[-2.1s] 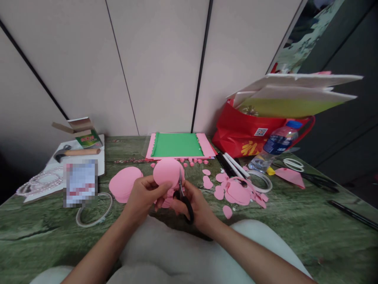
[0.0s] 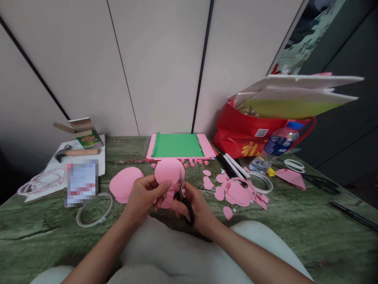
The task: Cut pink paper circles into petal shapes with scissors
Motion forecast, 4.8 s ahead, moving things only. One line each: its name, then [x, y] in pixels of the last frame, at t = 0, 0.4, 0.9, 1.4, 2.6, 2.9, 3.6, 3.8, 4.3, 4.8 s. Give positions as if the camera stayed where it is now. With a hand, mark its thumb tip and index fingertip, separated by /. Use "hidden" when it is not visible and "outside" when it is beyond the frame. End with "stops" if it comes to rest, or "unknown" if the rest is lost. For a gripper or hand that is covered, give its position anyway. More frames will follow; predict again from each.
left hand: [173, 185]/[166, 191] [172, 182]/[165, 191] [172, 180]/[167, 189] [175, 185]/[168, 195] [169, 177]/[165, 186] [171, 181]/[166, 190] [174, 187]/[167, 194] [173, 186]/[165, 192] [172, 183]/[164, 190] [169, 178]/[165, 189]
right hand: [168, 204]/[176, 195] [171, 203]/[176, 196] [167, 208]/[173, 200] [167, 210]/[177, 193] [169, 205]/[175, 197] [166, 209]/[172, 201] [167, 207]/[173, 196] [168, 205]/[174, 196] [169, 205]/[175, 198] [167, 210]/[173, 203]

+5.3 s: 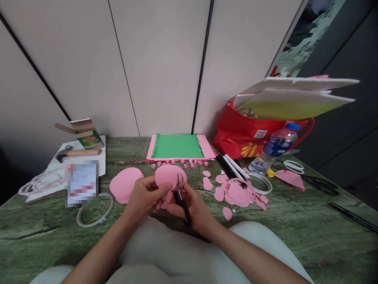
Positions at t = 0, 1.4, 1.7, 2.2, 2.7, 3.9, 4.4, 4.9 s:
left hand: [173, 188]/[167, 193] [169, 178]/[165, 185] [173, 185]/[166, 192] [174, 187]/[169, 191] [173, 184]/[165, 191] [173, 186]/[167, 196] [174, 185]/[169, 195] [173, 183]/[166, 192]
right hand: [166, 209]/[172, 194] [167, 207]/[174, 202] [167, 209]/[173, 200] [168, 206]/[175, 195] stops

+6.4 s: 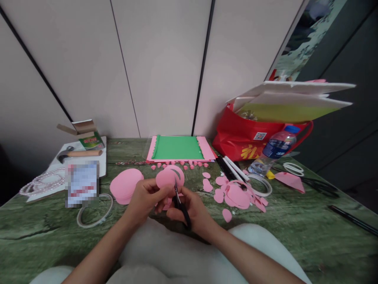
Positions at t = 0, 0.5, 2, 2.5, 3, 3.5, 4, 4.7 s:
left hand: [173, 186]/[166, 201] [173, 186]/[167, 200] [164, 177]/[163, 192] [172, 185]/[166, 201] [173, 186]/[166, 201] [170, 183]/[165, 198] [165, 179]/[162, 193] [169, 181]/[165, 197]

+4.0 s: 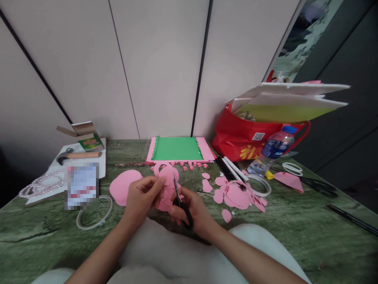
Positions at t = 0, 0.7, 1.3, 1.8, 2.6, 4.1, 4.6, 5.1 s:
left hand: [165, 179]/[162, 194] [168, 182]/[164, 198] [173, 186]/[167, 200] [173, 187]/[166, 202] [165, 180]/[163, 194] [171, 186]/[165, 203] [167, 182]/[162, 198] [168, 182]/[163, 193]

